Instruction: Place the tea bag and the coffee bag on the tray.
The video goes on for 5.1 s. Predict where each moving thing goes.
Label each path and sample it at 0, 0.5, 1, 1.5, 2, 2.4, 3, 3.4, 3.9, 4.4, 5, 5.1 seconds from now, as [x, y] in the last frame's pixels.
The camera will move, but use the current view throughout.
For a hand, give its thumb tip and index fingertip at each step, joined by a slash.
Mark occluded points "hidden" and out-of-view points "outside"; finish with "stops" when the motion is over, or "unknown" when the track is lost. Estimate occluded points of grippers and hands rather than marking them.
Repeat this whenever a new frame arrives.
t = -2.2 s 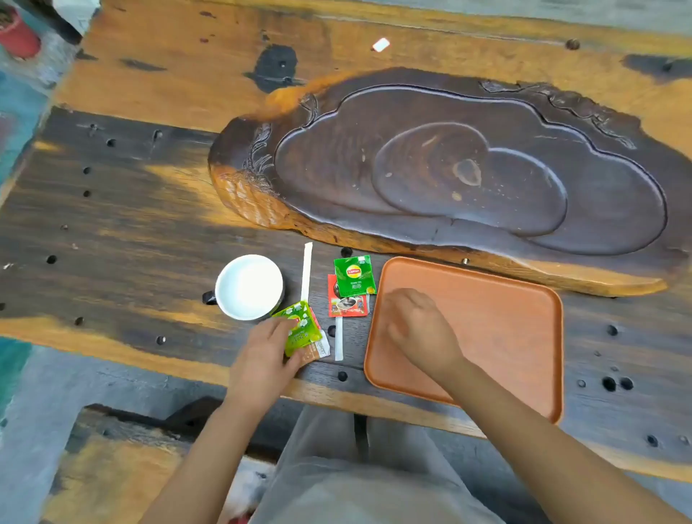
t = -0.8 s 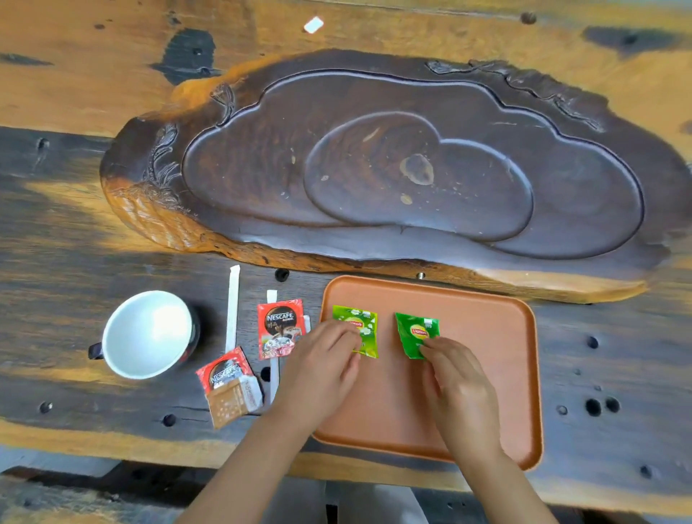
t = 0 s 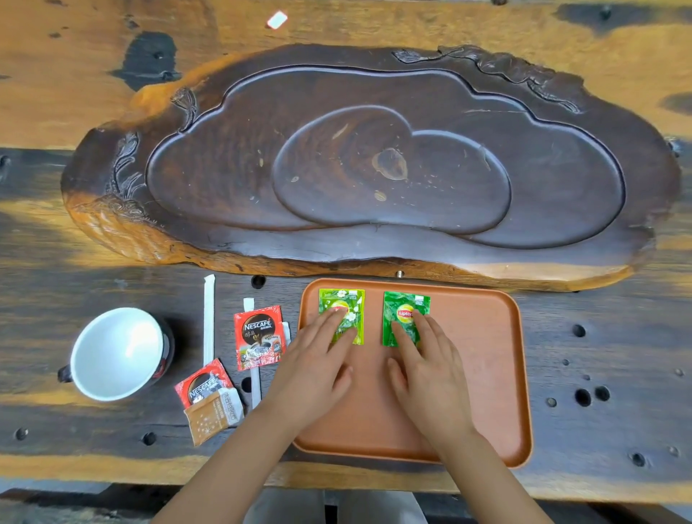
red Nescafe coffee sachet: [204, 386] [204, 386] [204, 386] [212, 388] [170, 405] [281, 389] [329, 384] [336, 372] stops
red Nescafe coffee sachet: [259, 337] [259, 337] [259, 337] [257, 339] [254, 346] [359, 374] [394, 384] [402, 378] stops
brown and white packet: [214, 415] [214, 415] [214, 415] [214, 415] [214, 415] [214, 415] [214, 415] [214, 415] [214, 415] [217, 408] [204, 417] [228, 418]
brown and white packet: hidden hidden hidden hidden hidden [266, 345] [266, 345] [266, 345] [266, 345] [267, 347] [274, 360] [311, 376]
left hand: [346, 370]/[352, 332] [346, 358]/[352, 323] [278, 402]/[269, 354] [209, 412]/[194, 382] [163, 411]/[167, 392] [275, 382]/[288, 361] [332, 421]/[341, 383] [337, 406]/[348, 372] [337, 399]/[347, 367] [230, 434]/[213, 408] [202, 440]/[202, 437] [221, 440]/[223, 438]
right hand: [397, 363]/[401, 327] [396, 357]/[401, 323] [356, 352]/[357, 314] [273, 356]/[258, 324] [271, 372]/[261, 343] [364, 407]/[362, 370] [396, 425]/[395, 384] [404, 413]/[401, 376] [405, 410]/[399, 373] [297, 364]/[283, 339] [299, 368]/[293, 369] [330, 385]/[327, 385]

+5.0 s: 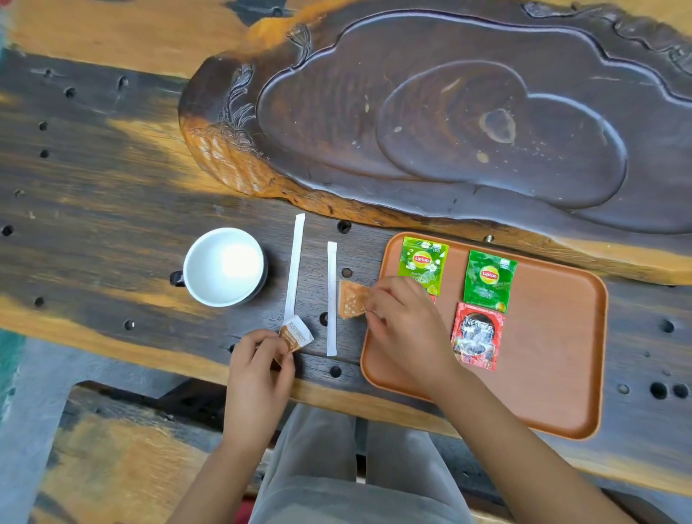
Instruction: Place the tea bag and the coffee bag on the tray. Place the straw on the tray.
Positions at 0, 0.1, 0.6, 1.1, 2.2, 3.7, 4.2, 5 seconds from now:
brown and white packet: [291, 337] [317, 341] [412, 371] [405, 370] [416, 370] stops
brown and white packet: [357, 299] [393, 319] [463, 387] [467, 385] [472, 388] stops
white paper-wrapped straw: [294, 268] [294, 268] [294, 268] [294, 268] [295, 266] [543, 335] [559, 339] [544, 347]
white paper-wrapped straw: [332, 298] [332, 298] [332, 298] [332, 298] [333, 299] [571, 344] [572, 347] [563, 351]
left hand: [284, 359]/[287, 355] [306, 359]/[308, 358] [398, 391]/[401, 377] [411, 423]/[417, 384] [306, 316]/[301, 291] [530, 351]/[545, 351] [546, 362]/[549, 361] [544, 385]/[560, 328]
right hand: [381, 311]/[377, 310] [411, 329]/[409, 329] [482, 409]/[480, 404] [458, 428]/[456, 394] [335, 313]/[342, 299] [568, 362]/[563, 361] [580, 369]/[585, 374] [558, 383]/[571, 340]

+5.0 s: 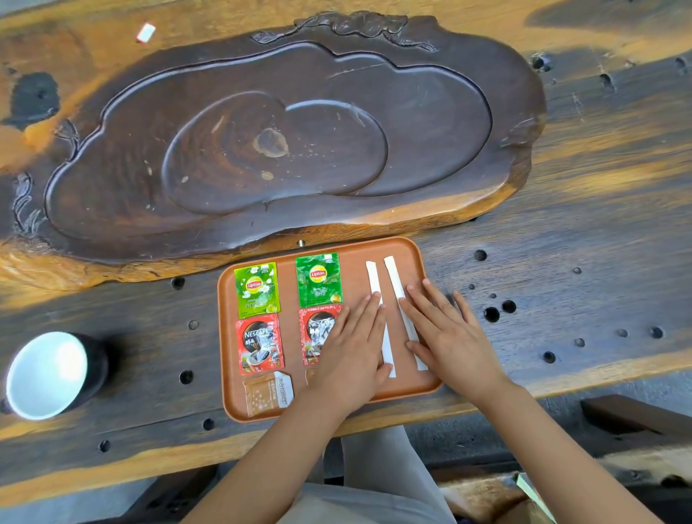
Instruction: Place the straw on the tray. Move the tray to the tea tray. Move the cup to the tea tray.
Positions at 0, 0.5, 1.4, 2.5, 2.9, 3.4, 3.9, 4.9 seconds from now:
white paper-wrapped straw: [381, 319] [376, 320] [308, 129] stops
white paper-wrapped straw: [405, 313] [406, 314] [338, 122] stops
orange plastic tray: [327, 327] [327, 327] [329, 329] [268, 202] [257, 133] [268, 140] [269, 139] [274, 134]
left hand: [393, 353]/[387, 296] [387, 357]/[382, 299] [210, 353]/[212, 350] [143, 241]/[148, 211] [148, 165]/[153, 140] [164, 173]/[170, 145] [165, 171]/[169, 147] [81, 302]/[98, 292]
right hand: [411, 344]/[406, 301] [411, 344]/[408, 304] [427, 315]/[435, 289] [405, 188]/[382, 173] [374, 118]/[355, 109] [377, 123]/[360, 116] [377, 118]/[364, 111] [267, 271]/[259, 252]

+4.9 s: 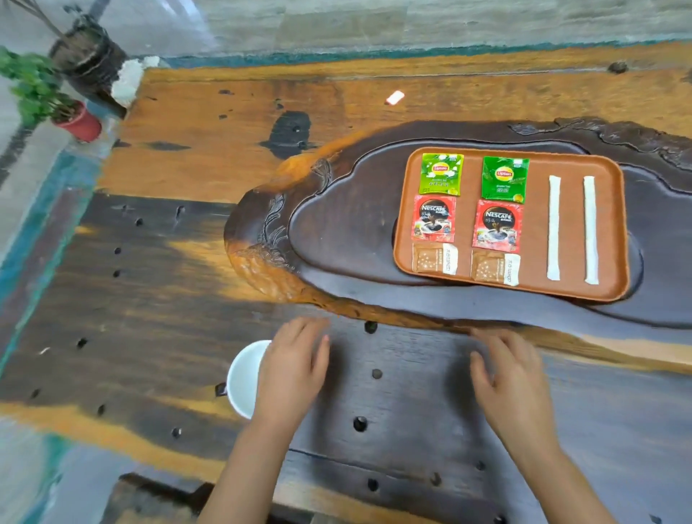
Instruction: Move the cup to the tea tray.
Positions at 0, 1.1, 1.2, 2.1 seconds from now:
black cup with white interior: [256, 379] [282, 360] [288, 342] [357, 196]
left hand: [323, 335]/[328, 325] [243, 377]/[248, 382] [245, 354]/[252, 359] [320, 196]/[323, 201]
right hand: [482, 359]/[477, 336] [407, 390]/[409, 349] [405, 391]/[402, 348] [405, 393]/[399, 345]

